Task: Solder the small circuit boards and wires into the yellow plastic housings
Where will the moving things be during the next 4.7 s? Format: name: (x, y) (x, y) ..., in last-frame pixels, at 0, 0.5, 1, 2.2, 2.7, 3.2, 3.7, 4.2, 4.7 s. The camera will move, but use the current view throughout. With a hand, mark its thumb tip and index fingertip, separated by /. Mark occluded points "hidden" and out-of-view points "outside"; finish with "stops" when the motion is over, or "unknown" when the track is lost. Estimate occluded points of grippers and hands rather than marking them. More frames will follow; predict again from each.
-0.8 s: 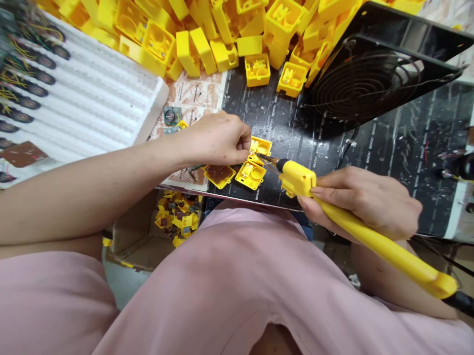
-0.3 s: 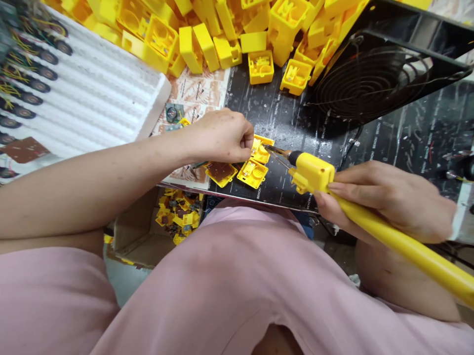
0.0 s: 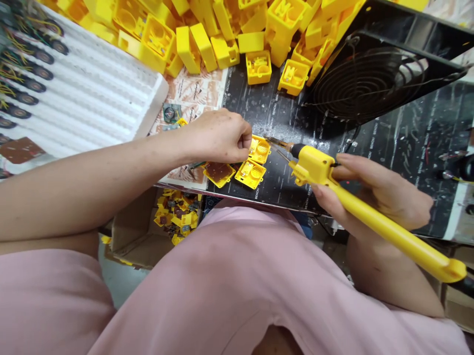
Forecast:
yellow soldering gun: (342, 194) (332, 196) (313, 197) (363, 198) (347, 206) (340, 205) (344, 197) (399, 196) (351, 162)
small green circuit board: (172, 113) (172, 113) (172, 113) (172, 113) (172, 113) (169, 144) hidden hidden hidden
empty yellow plastic housing: hidden hidden hidden hidden hidden hidden hidden (210, 112) (217, 150)
left hand: (241, 149)/(241, 151) (242, 141)/(245, 142) (245, 140)/(245, 143) (251, 138)/(253, 125) unknown
right hand: (308, 182)/(321, 163) (307, 185)/(318, 173) (288, 183)/(300, 192) (329, 181)/(376, 164) (311, 186)/(346, 184) (320, 186)/(331, 177) (325, 177)/(329, 169) (392, 195)/(445, 155) (315, 166)/(322, 139)

